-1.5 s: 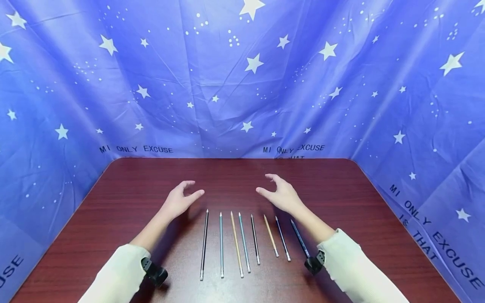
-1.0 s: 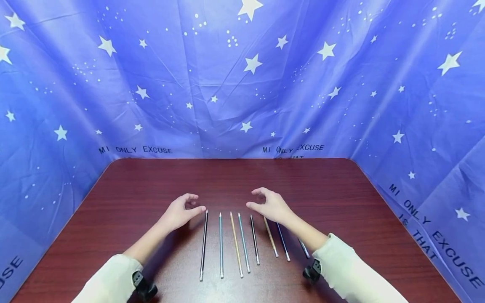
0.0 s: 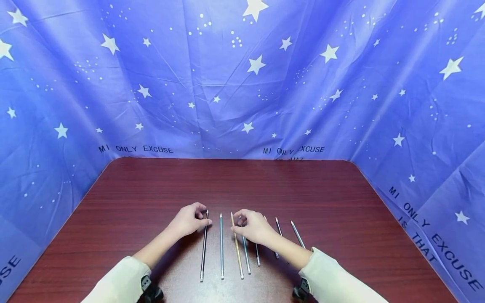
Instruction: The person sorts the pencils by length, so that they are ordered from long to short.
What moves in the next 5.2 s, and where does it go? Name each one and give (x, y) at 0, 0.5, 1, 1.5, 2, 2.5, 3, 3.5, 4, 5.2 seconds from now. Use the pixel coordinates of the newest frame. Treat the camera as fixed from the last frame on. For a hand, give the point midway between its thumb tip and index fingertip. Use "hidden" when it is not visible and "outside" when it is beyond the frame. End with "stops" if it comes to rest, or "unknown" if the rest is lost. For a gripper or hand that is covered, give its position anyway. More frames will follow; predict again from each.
long black pencil: (205, 244) (205, 244) (205, 244) (204, 243) (202, 242) (199, 240) (198, 237) (203, 232) (209, 227) (218, 219)
long yellow pencil: (236, 244) (236, 244) (236, 244) (237, 244) (236, 243) (236, 243) (236, 242) (233, 235) (237, 225) (236, 219)
left hand: (211, 216) (211, 218) (211, 219) (212, 219) (210, 218) (208, 216) (206, 212) (209, 207) (213, 201) (221, 193)
right hand: (235, 224) (233, 225) (233, 225) (233, 224) (232, 227) (234, 225) (232, 225) (234, 218) (237, 206) (238, 201)

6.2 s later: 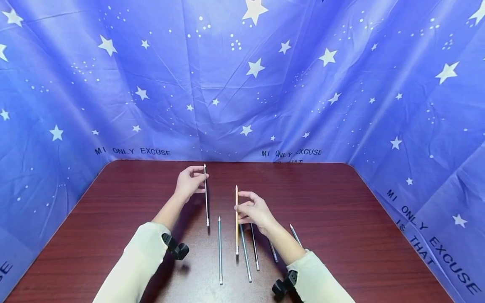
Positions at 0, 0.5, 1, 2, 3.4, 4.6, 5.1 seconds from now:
long yellow pencil: (236, 221) (240, 222) (242, 223) (239, 213) (218, 194) (213, 199) (213, 199)
left hand: (208, 173) (208, 173) (208, 179) stops
right hand: (240, 203) (241, 204) (243, 204) (240, 195) (220, 178) (215, 185) (214, 186)

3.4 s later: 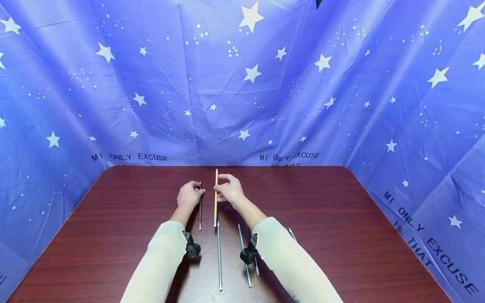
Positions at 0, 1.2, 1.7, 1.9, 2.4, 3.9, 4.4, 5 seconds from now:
right hand: (218, 183) (213, 189) (213, 190) (213, 192) (213, 192) (214, 191) (221, 189) (229, 190)

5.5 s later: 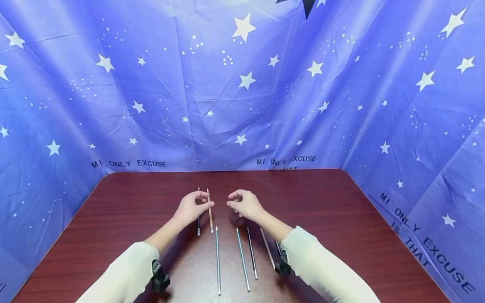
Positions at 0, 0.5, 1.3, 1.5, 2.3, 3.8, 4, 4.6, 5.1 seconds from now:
long teal pencil: (217, 259) (217, 259) (217, 259) (217, 259) (217, 259) (212, 259) (212, 258) (212, 253) (216, 246)
long teal pencil: (242, 258) (242, 258) (242, 258) (242, 258) (242, 258) (245, 258) (243, 257) (239, 251) (240, 245)
left hand: (214, 201) (218, 218) (222, 241) (222, 242) (222, 241) (219, 241) (219, 241) (220, 235) (221, 228)
right hand: (231, 202) (238, 219) (240, 237) (240, 237) (238, 238) (240, 240) (239, 240) (236, 234) (237, 227)

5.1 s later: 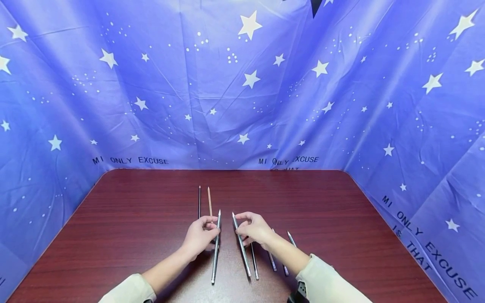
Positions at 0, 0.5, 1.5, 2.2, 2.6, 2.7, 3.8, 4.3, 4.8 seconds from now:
long teal pencil: (217, 246) (221, 241) (224, 237) (223, 213) (224, 206) stops
long teal pencil: (241, 245) (241, 240) (240, 238) (244, 235) (245, 234) (245, 234) (245, 233) (248, 232) (249, 229)
left hand: (222, 227) (223, 221) (225, 217) (223, 196) (224, 191) (224, 190) (225, 191) (227, 193) (227, 198)
right hand: (239, 226) (241, 221) (241, 218) (244, 216) (246, 215) (246, 215) (247, 214) (249, 213) (250, 211)

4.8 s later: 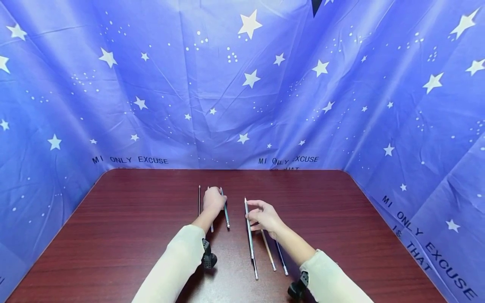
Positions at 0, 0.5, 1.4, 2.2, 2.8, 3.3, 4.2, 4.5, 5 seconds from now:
long teal pencil: (249, 229) (249, 222) (246, 213) (240, 206) stops
right hand: (250, 211) (251, 205) (247, 197) (241, 192) (239, 192) (237, 193) stops

